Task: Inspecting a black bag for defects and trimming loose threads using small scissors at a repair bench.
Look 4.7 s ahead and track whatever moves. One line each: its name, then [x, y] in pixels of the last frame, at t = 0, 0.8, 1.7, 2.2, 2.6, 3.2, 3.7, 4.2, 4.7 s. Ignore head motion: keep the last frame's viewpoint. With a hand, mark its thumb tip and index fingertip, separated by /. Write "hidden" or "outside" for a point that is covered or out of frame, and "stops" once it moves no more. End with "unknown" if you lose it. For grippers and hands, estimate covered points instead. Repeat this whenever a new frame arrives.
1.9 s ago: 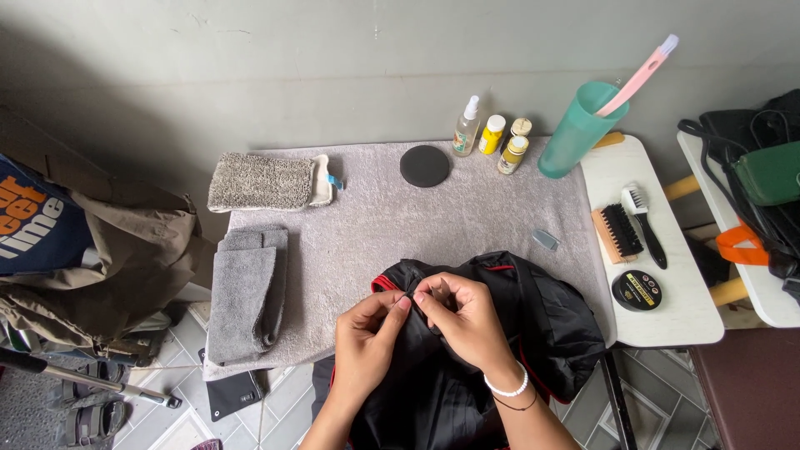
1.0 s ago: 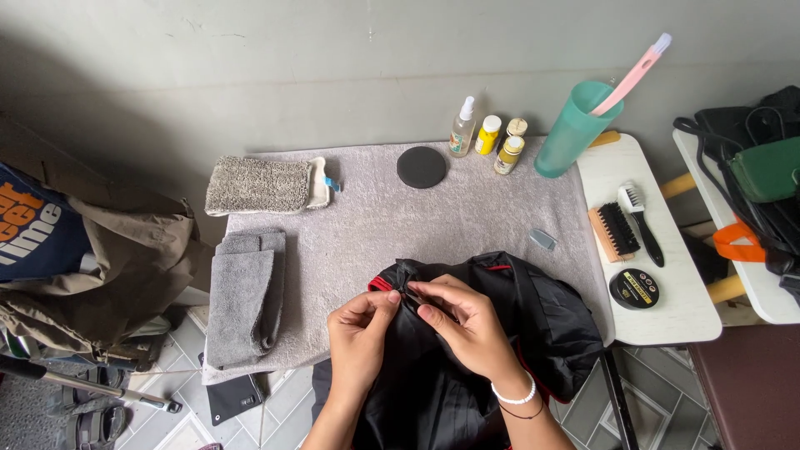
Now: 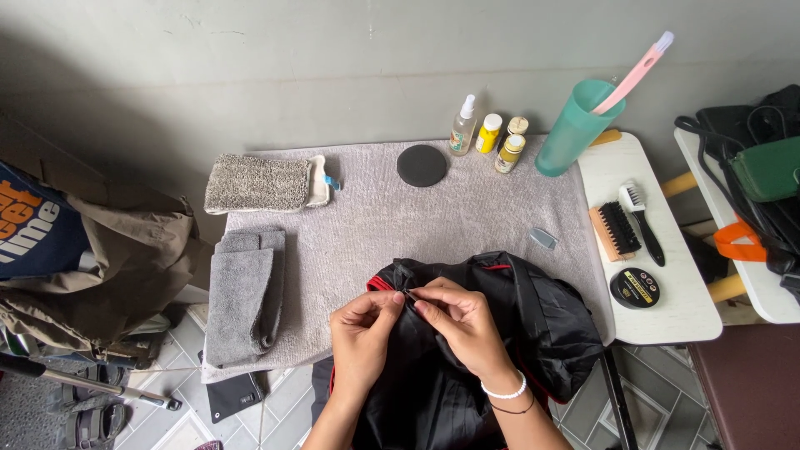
small thread scissors: [425, 300] [426, 301] [428, 297] [435, 287] [455, 274] [439, 292] [437, 283] [434, 283] [441, 294]
left hand: [399, 297]/[405, 301] [400, 296]/[407, 301] [401, 292]/[409, 295] [398, 293]/[403, 294] [390, 296]/[393, 298] [396, 300]/[403, 299] [399, 302]/[408, 305] [397, 302]/[405, 297] [404, 315]/[416, 316]
right hand: [417, 306]/[407, 292] [418, 306]/[408, 293] [418, 304]/[409, 291] [426, 294]/[418, 278] [419, 287]/[425, 264] [408, 291]/[399, 290] [412, 290]/[416, 304] [416, 287]/[413, 297] [413, 297]/[412, 307]

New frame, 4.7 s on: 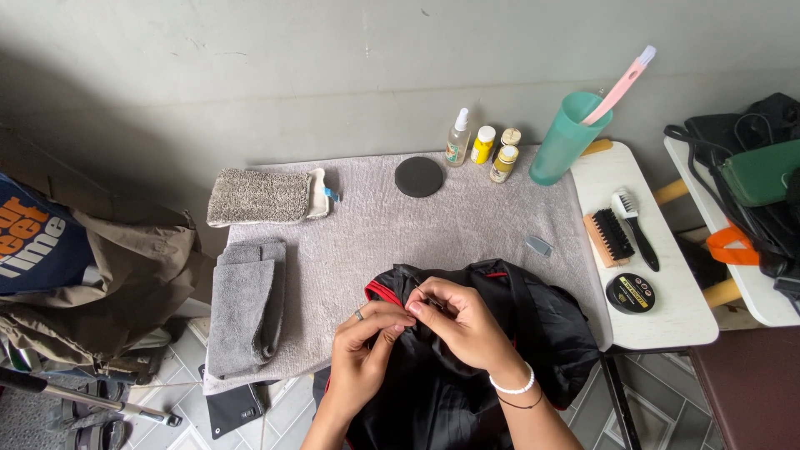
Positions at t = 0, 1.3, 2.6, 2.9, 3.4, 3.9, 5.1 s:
small thread scissors: [438, 301] [438, 303] [443, 325] [445, 328] [455, 336] [452, 343] [440, 335]
left hand: [402, 322]/[413, 324] [403, 324]/[413, 325] [412, 326]/[417, 324] [409, 326]/[415, 330] [413, 336]/[418, 337] [417, 346]/[420, 346] [423, 355]/[399, 330]
right hand: [410, 304]/[410, 314] [420, 305]/[422, 317] [420, 324]/[417, 313] [426, 334]/[420, 313] [424, 344]/[427, 325] [425, 355]/[429, 341] [417, 333]/[415, 341]

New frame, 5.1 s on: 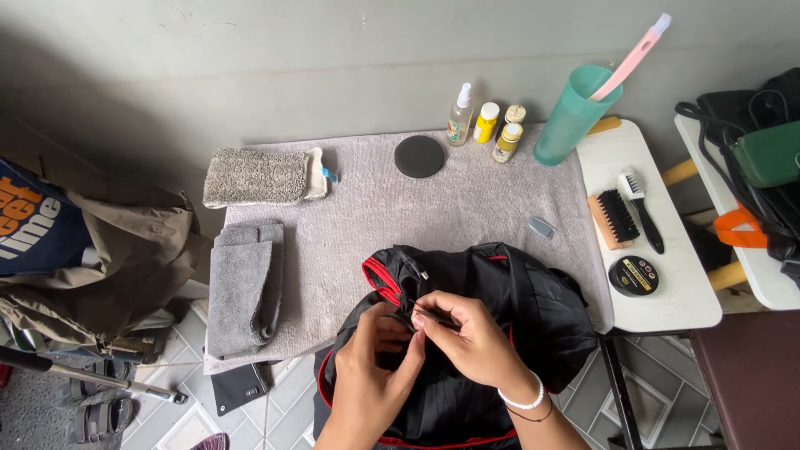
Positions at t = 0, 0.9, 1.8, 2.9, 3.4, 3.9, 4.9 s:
small thread scissors: [439, 318] [425, 311] [425, 298] [415, 314] [415, 314] [413, 314] [427, 314]
left hand: [421, 337]/[397, 313] [404, 328]/[407, 312] [396, 320]/[401, 319] [388, 319]/[392, 321] stops
right hand: [415, 316]/[413, 323] [408, 314]/[405, 309] [407, 312]/[401, 290] [420, 324]/[411, 303] [420, 320]/[413, 304] [418, 318]/[413, 305] [408, 327]/[414, 295]

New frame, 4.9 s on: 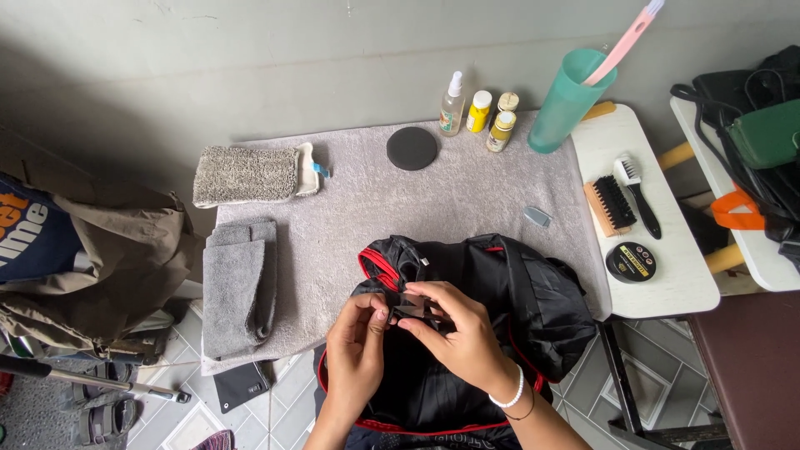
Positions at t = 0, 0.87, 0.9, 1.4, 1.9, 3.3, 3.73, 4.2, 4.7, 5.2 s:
small thread scissors: [422, 309] [441, 290] [440, 290] [436, 302] [434, 298] [459, 275] [461, 279] [473, 269] [474, 262] [444, 316]
left hand: [383, 311]/[386, 313] [337, 345]/[330, 341] [342, 340]/[337, 337] [395, 304]/[400, 301] [399, 303]/[408, 303] [391, 298]/[389, 303] [406, 304]/[401, 292] [389, 286]/[374, 259] [433, 331]/[434, 325] [407, 312]/[411, 306]
right hand: [404, 322]/[408, 290] [420, 292]/[421, 275] [418, 294]/[420, 276] [411, 309]/[414, 289] [410, 300]/[405, 293] [429, 292]/[436, 271] [437, 281]/[432, 280] [450, 280]/[443, 279] [449, 271]/[445, 264] [441, 320]/[438, 290]

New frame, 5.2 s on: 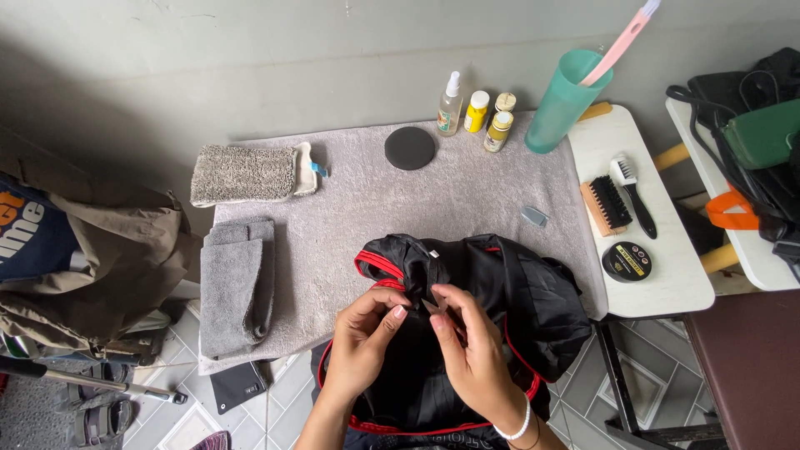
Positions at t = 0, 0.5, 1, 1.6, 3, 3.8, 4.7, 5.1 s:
small thread scissors: [441, 314] [425, 319] [425, 310] [421, 298] [422, 292] stops
left hand: [404, 309]/[408, 304] [402, 309]/[403, 303] [410, 313]/[410, 304] [415, 306]/[414, 303] [416, 298]/[418, 299] stops
right hand: [438, 317]/[435, 287] [420, 329]/[417, 307] [419, 320]/[410, 302] [420, 311]/[409, 294] [419, 301]/[409, 285] stops

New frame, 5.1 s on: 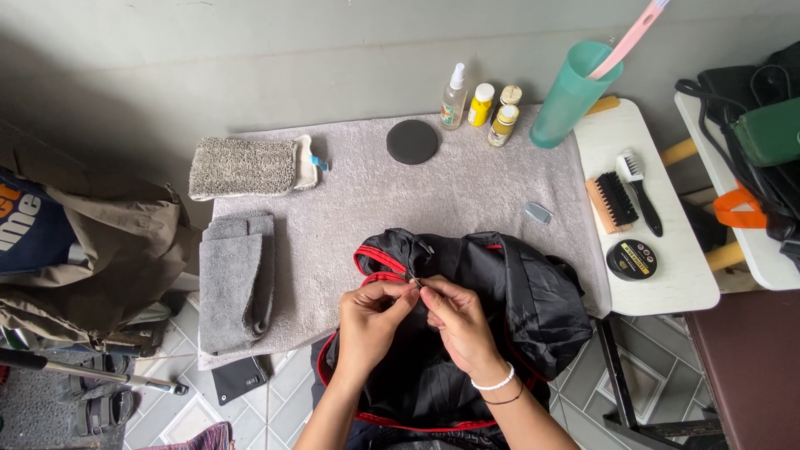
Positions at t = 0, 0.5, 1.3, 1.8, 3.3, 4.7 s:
black bag with red zipper: [452, 329] [453, 329] [454, 327] [453, 329] [447, 332] [448, 356]
small thread scissors: [424, 288] [421, 277] [429, 261] [410, 310] [432, 329] [584, 313]
left hand: [416, 292]/[417, 292] [407, 283]/[404, 274] [402, 280]/[394, 263] [394, 307]/[396, 301] [321, 307]/[324, 294] [498, 306]/[471, 314]
right hand: [423, 295]/[413, 286] [417, 285]/[412, 266] [436, 250]/[428, 246] [420, 301]/[408, 288] [429, 312]/[405, 326] [530, 323]/[548, 283]

